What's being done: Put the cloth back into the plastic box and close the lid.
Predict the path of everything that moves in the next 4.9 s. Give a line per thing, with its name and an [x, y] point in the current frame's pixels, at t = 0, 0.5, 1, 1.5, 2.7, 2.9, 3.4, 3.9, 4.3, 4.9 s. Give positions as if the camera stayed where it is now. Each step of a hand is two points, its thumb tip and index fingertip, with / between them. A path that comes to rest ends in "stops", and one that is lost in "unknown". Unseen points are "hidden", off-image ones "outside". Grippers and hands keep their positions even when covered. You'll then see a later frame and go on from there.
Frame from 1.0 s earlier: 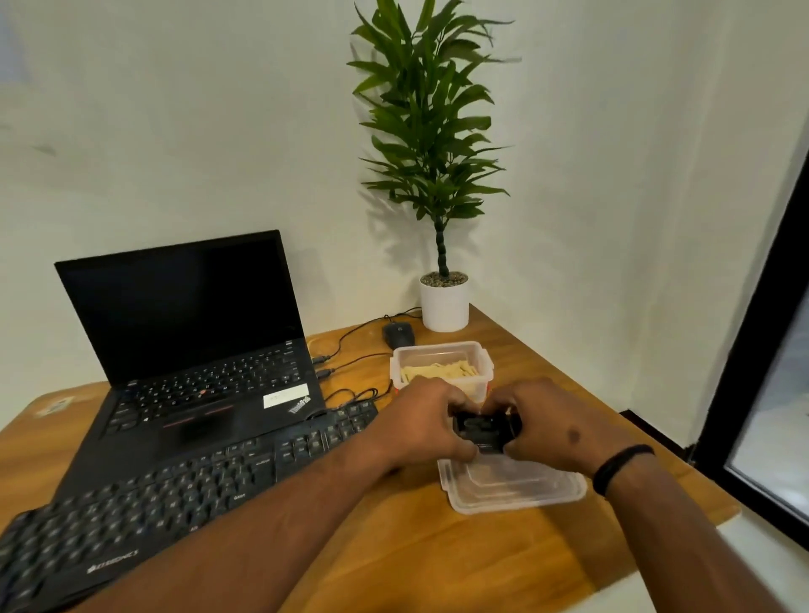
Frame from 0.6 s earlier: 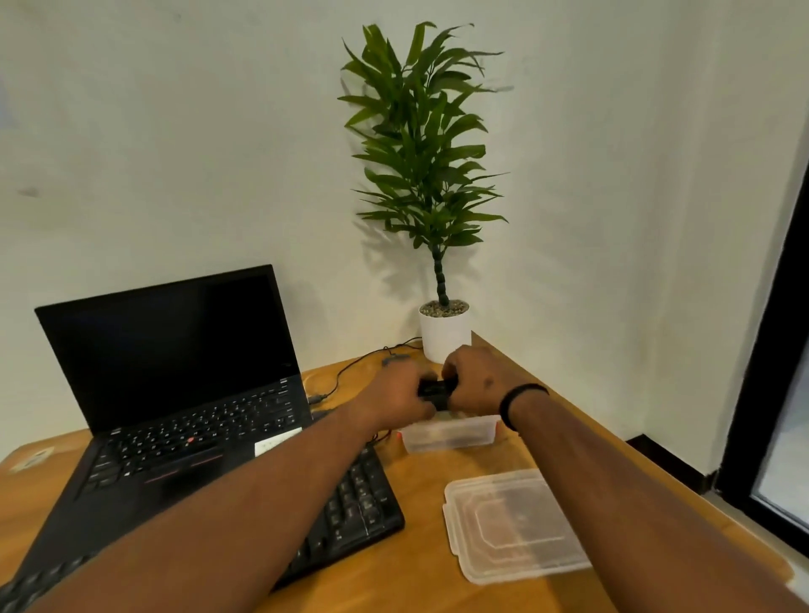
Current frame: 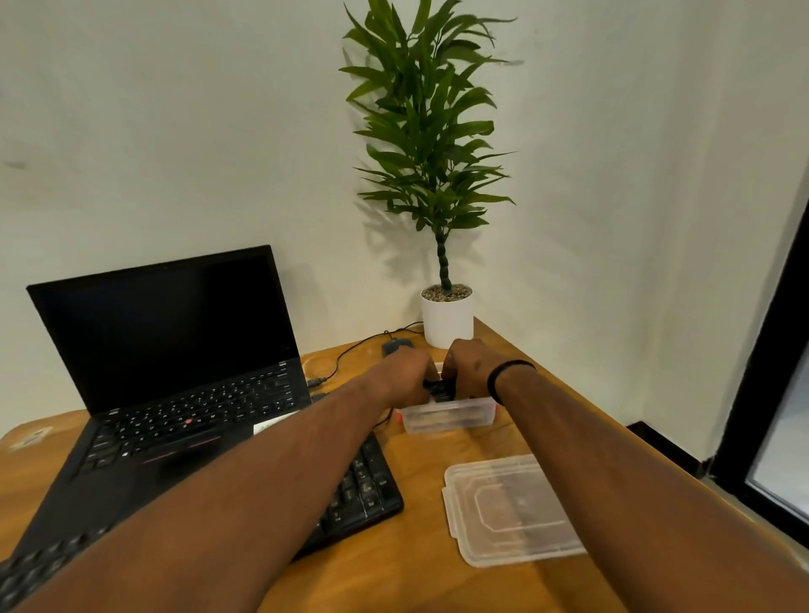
clear plastic lid: [516, 508] [504, 504] [489, 471] [440, 359] [442, 377] [442, 381] stops
left hand: [427, 397]/[430, 383] [464, 491]/[448, 477] [426, 470]/[432, 474] [370, 363]/[376, 346] [401, 377]/[392, 387] [403, 381]/[392, 387] [400, 389]/[394, 377] [408, 390]/[383, 376] [402, 392]/[389, 380] [405, 392]/[395, 387]
right hand: [457, 392]/[448, 374] [493, 465]/[488, 444] [513, 447]/[526, 419] [509, 355]/[499, 360] [490, 366]/[490, 358] [491, 370]/[489, 367] [487, 366]/[494, 358] [483, 366]/[489, 367] [480, 366]/[500, 368] [486, 369]/[505, 355]

